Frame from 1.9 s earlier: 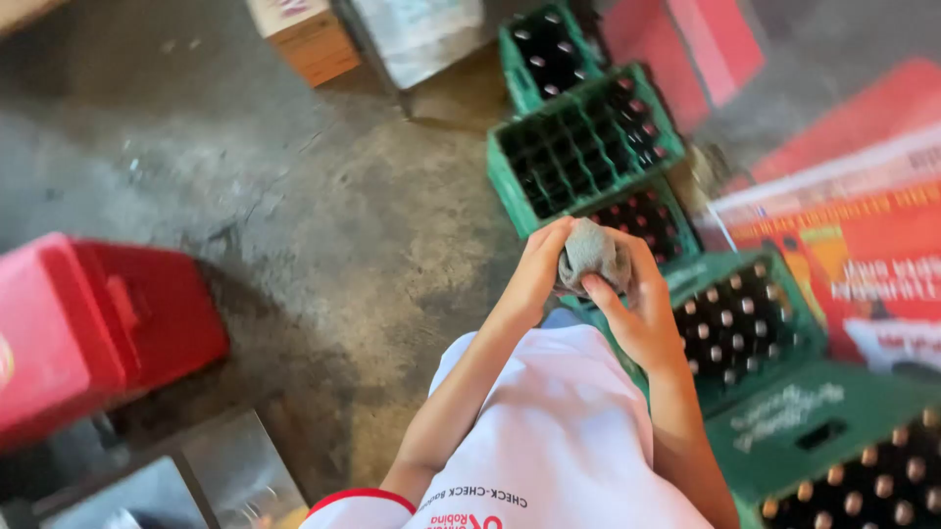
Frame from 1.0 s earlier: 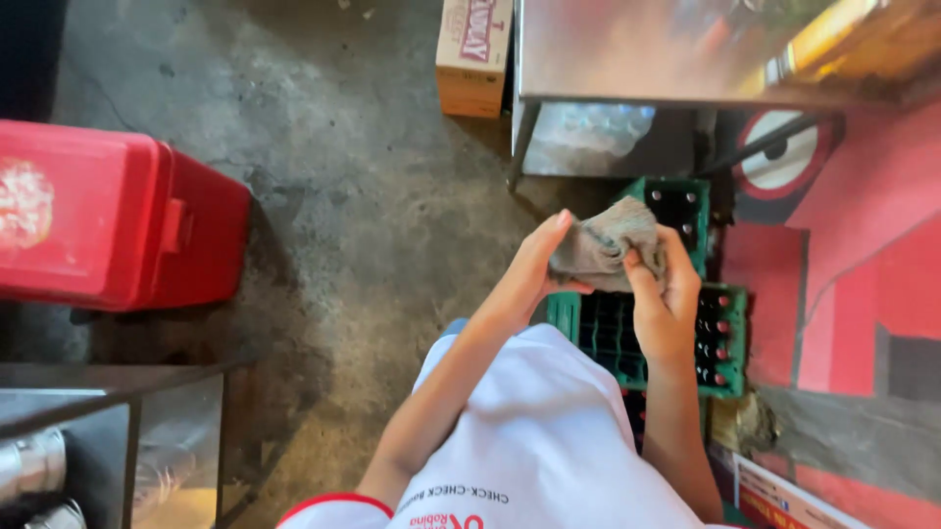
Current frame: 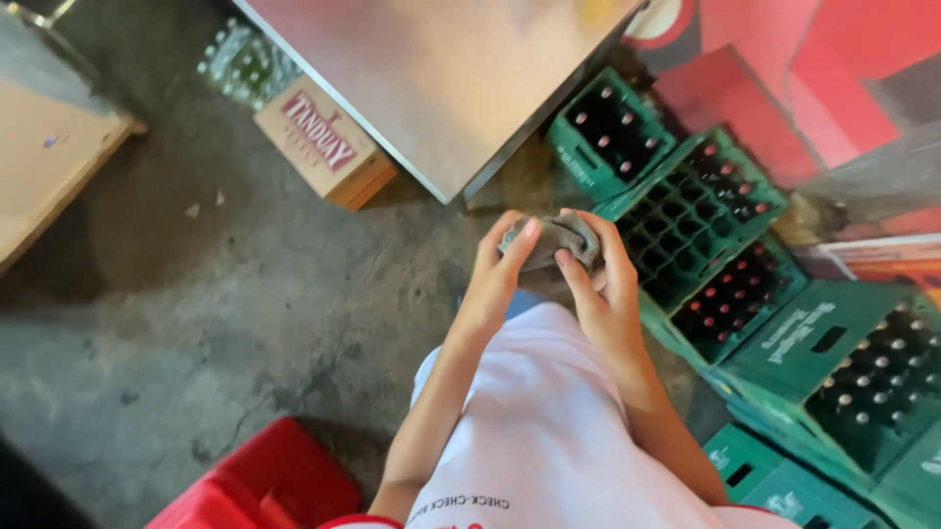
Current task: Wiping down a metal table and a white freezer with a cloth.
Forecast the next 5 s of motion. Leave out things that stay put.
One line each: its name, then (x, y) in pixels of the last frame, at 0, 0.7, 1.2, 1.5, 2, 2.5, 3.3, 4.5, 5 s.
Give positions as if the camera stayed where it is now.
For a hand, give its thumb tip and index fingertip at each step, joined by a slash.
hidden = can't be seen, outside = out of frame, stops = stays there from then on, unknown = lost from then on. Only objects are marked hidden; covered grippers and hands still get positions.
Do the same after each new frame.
gray cleaning cloth: (553, 242) (507, 69) outside outside outside outside outside (433, 45) outside
left hand: (532, 225)/(541, 228) (493, 66)/(510, 64) outside outside outside outside outside (442, 18)/outside outside
right hand: (560, 252)/(570, 214) (508, 70)/(536, 26) (410, 0)/outside outside outside outside outside (424, 46)/(436, 22) outside

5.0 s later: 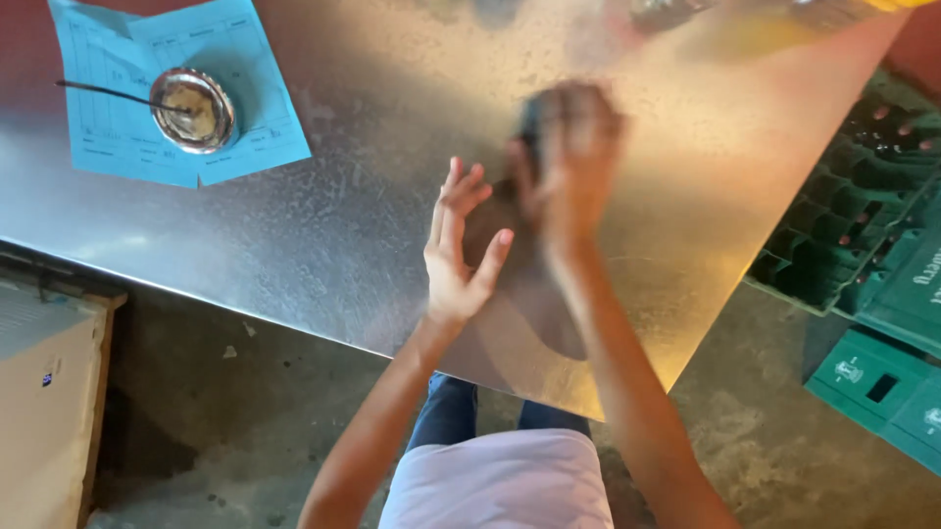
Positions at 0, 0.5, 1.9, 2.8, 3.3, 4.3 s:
gray cleaning cloth: (547, 132) (610, 187) (512, 232) (703, 202) (733, 249) (696, 229)
left hand: (505, 232)/(484, 190) (499, 217)/(463, 175) (439, 217)/(430, 193) (577, 222)/(589, 210) (666, 253)/(676, 207) (659, 296)/(654, 265)
right hand: (513, 140)/(548, 90) (606, 193)/(629, 153) (523, 259)/(491, 234) (698, 208)/(701, 171) (737, 259)/(737, 222) (687, 233)/(721, 202)

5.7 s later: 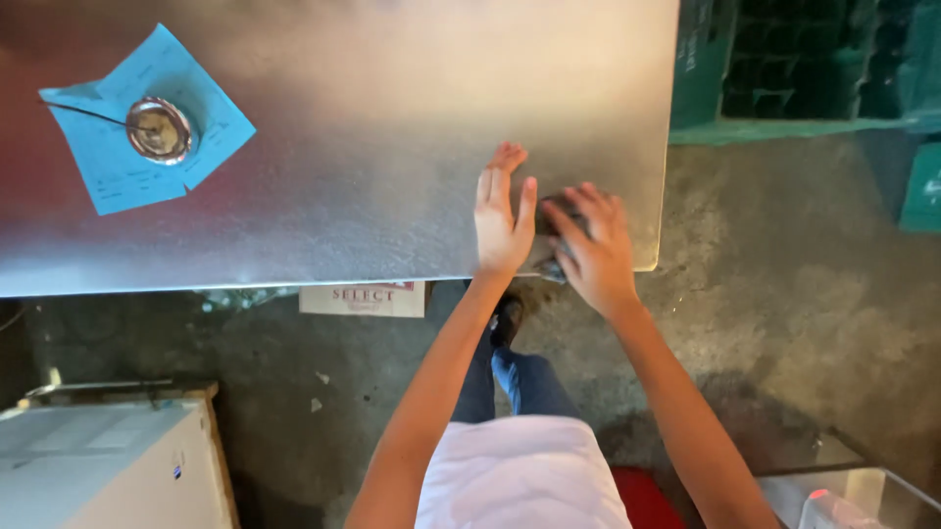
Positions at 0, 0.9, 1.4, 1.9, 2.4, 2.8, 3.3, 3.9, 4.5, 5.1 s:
gray cleaning cloth: (560, 228) (483, 190) (377, 209) (326, 236) (460, 83) (602, 149) (556, 210) (458, 140) (255, 45) (373, 13)
left hand: (528, 180)/(522, 153) (378, 224)/(372, 207) (294, 200)/(273, 166) (299, 209)/(261, 159) (418, 161)/(371, 120) (538, 122)/(500, 87) (532, 122)/(504, 93) (455, 149)/(441, 129) (293, 89)/(265, 78) (330, 27)/outside
right hand: (556, 244)/(553, 207) (472, 195)/(492, 161) (390, 225)/(370, 180) (336, 262)/(315, 229) (464, 104)/(461, 48) (599, 165)/(596, 118) (558, 236)/(539, 203) (476, 152)/(451, 108) (273, 78)/(230, 30) (423, 31)/outside

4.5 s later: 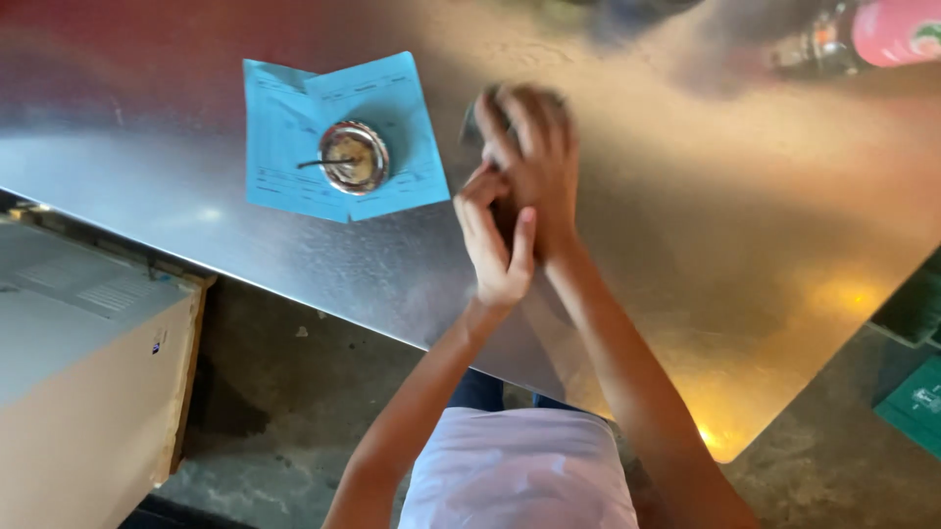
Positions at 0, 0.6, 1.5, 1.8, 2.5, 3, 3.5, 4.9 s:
gray cleaning cloth: (497, 121) (629, 145) outside (802, 170) (613, 160) (488, 69) (500, 240) outside
left hand: (527, 208)/(503, 181) (602, 178)/(600, 132) (896, 186)/(882, 143) (849, 177)/(831, 156) (613, 198)/(576, 180) (511, 219)/(481, 198) (501, 242)/(481, 218) outside/(353, 520)
right hand: (492, 153)/(485, 102) (667, 188)/(678, 147) outside (772, 196)/(815, 150) (598, 202)/(587, 158) (483, 97)/(473, 44) (490, 252)/(494, 224) outside

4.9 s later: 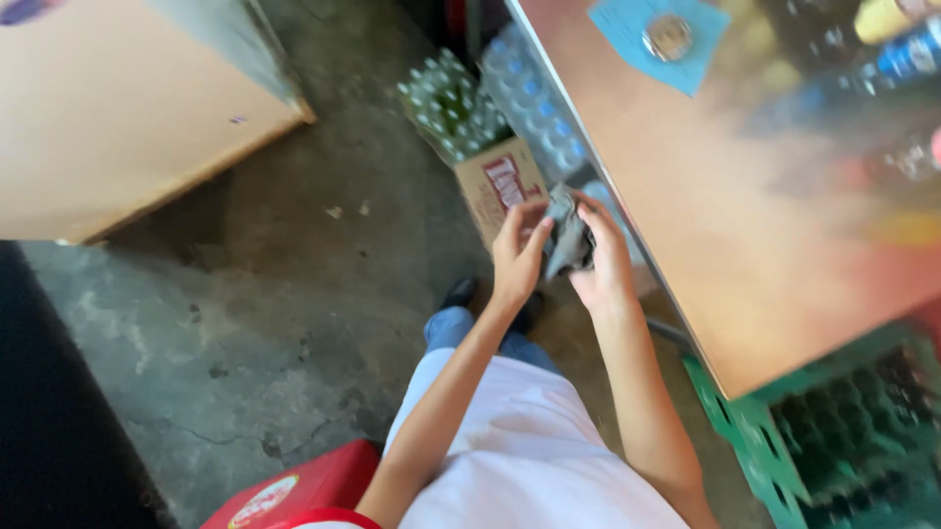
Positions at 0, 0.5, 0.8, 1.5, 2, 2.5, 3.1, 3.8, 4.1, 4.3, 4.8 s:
gray cleaning cloth: (568, 232) (293, 221) (138, 180) outside outside outside outside outside outside outside outside
left hand: (548, 222)/(545, 204) (255, 190)/(274, 185) (104, 164)/(111, 147) outside outside outside outside outside outside outside outside
right hand: (584, 210)/(571, 194) (291, 188)/(276, 178) (121, 141)/(108, 137) outside outside outside outside outside outside outside outside

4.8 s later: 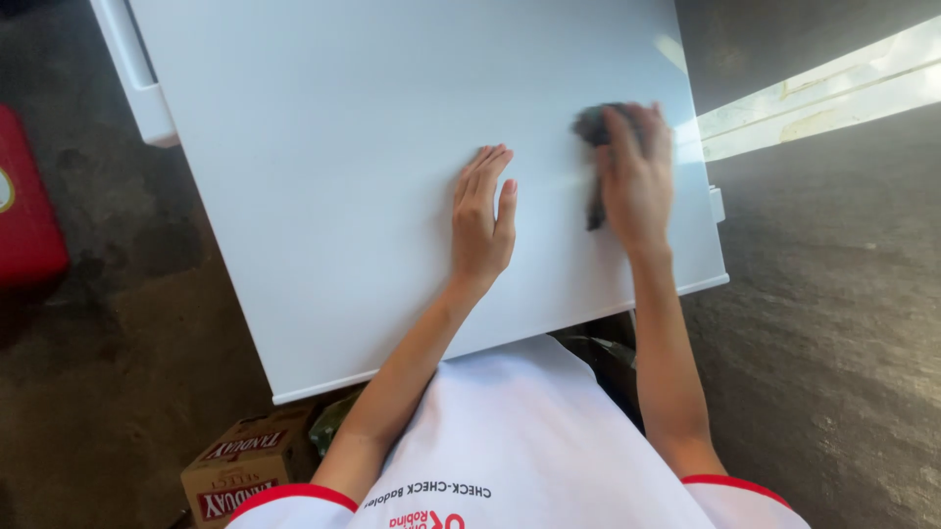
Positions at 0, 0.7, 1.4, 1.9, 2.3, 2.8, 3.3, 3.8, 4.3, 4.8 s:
gray cleaning cloth: (606, 135) (614, 87) (608, 86) (459, 101) (263, 170) (288, 193) (291, 187) (248, 166) (214, 186) (242, 169)
left hand: (508, 182)/(509, 155) (505, 134)/(498, 101) (513, 132)/(503, 101) (394, 184)/(385, 154) (240, 242)/(231, 221) (196, 244)/(190, 228) (223, 199)/(211, 171) (207, 202)/(177, 172) (202, 197)/(178, 177) (216, 139)/(181, 105)
right hand: (605, 148)/(609, 112) (608, 108)/(611, 71) (603, 105)/(612, 69) (463, 110)/(461, 80) (267, 189)/(248, 152) (301, 200)/(279, 178) (297, 193)/(282, 173) (262, 179)/(235, 159) (224, 195)/(201, 181) (249, 193)/(219, 176)

